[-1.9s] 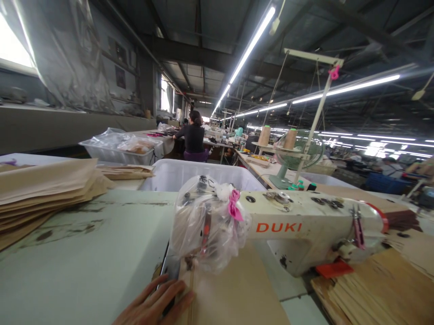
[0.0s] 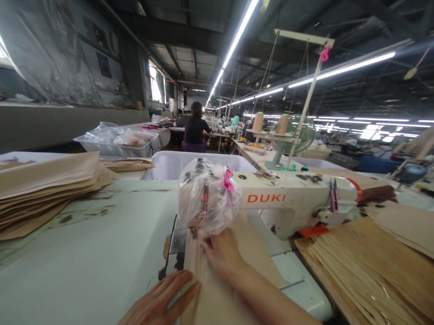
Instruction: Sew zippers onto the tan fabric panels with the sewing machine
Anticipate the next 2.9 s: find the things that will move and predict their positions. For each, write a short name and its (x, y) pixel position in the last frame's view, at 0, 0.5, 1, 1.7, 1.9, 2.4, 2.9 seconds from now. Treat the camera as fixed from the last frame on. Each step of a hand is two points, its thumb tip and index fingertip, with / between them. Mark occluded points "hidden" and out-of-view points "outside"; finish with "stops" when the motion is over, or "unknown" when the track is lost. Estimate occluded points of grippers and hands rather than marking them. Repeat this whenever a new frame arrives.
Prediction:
tan fabric panel with zipper: (227, 271) (229, 249) (226, 239) (225, 239) (226, 240) (222, 251) (233, 277)
right hand: (204, 242)/(202, 228) (209, 255)/(198, 249) (209, 254)/(197, 242) (212, 253)/(202, 242) (209, 254)/(200, 243) (205, 227)/(194, 215) (198, 261)/(198, 238)

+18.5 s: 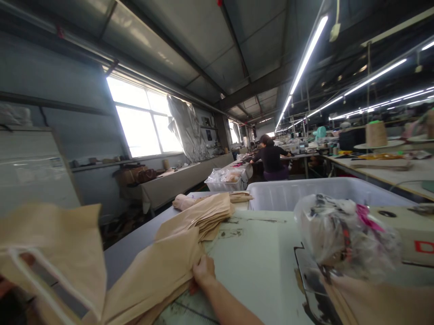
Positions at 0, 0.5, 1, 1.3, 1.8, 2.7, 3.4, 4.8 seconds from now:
tan fabric panel with zipper: (383, 305) (383, 305) outside outside outside outside outside outside
tan fabric panel with slit: hidden hidden (262, 265) (266, 268) (302, 312) (290, 318) (288, 315) (291, 282)

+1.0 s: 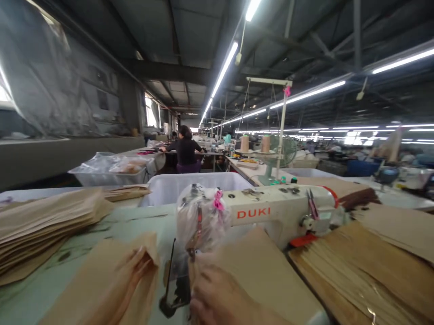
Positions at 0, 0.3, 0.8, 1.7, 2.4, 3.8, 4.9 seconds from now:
tan fabric panel with zipper: (251, 280) (249, 268) (259, 285) (252, 293) (254, 289) (247, 266) (252, 274)
tan fabric panel with slit: (112, 284) (123, 283) (153, 314) outside outside (149, 286) (148, 293)
left hand: (148, 245)/(148, 248) (161, 264)/(168, 243) (189, 322)/(201, 288) (185, 310)/(189, 277) (179, 324)/(194, 292) (193, 296)/(198, 263) (194, 301)/(199, 265)
right hand: (187, 313)/(187, 303) (203, 299)/(190, 280) (207, 324)/(188, 312) outside/(188, 301) outside/(190, 296) (208, 274)/(194, 260) (207, 273)/(195, 262)

